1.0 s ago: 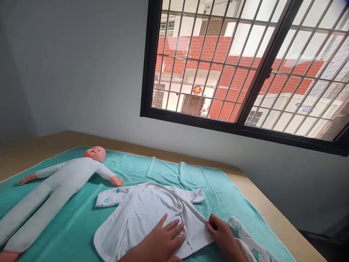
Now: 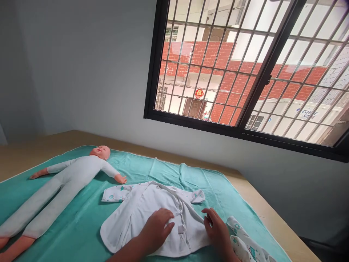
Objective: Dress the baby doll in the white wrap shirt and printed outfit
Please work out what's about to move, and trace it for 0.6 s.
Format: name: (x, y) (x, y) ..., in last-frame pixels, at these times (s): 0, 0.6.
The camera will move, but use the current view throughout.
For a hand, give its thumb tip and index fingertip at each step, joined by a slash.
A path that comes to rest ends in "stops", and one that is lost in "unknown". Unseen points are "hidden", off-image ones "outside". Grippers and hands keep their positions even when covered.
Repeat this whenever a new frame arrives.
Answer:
left hand: (171, 225)/(174, 220) (152, 228)/(154, 210)
right hand: (205, 218)/(201, 214) (158, 203)/(159, 191)

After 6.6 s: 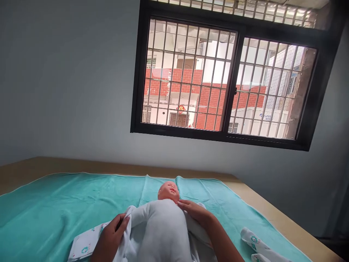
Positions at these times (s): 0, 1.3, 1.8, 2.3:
white wrap shirt: (127, 239) (120, 258) (117, 248) (185, 215)
left hand: (131, 216)/(130, 222) (112, 237)/(124, 238) (120, 221)/(126, 226) (164, 227)/(160, 240)

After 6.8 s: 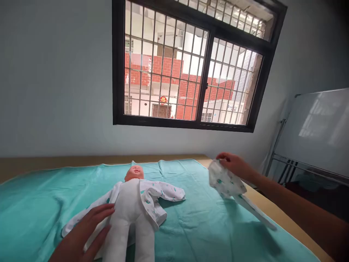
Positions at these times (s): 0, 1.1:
animal-print baby outfit: (229, 183) (152, 224)
right hand: (221, 161)/(217, 161) (180, 172)/(172, 172)

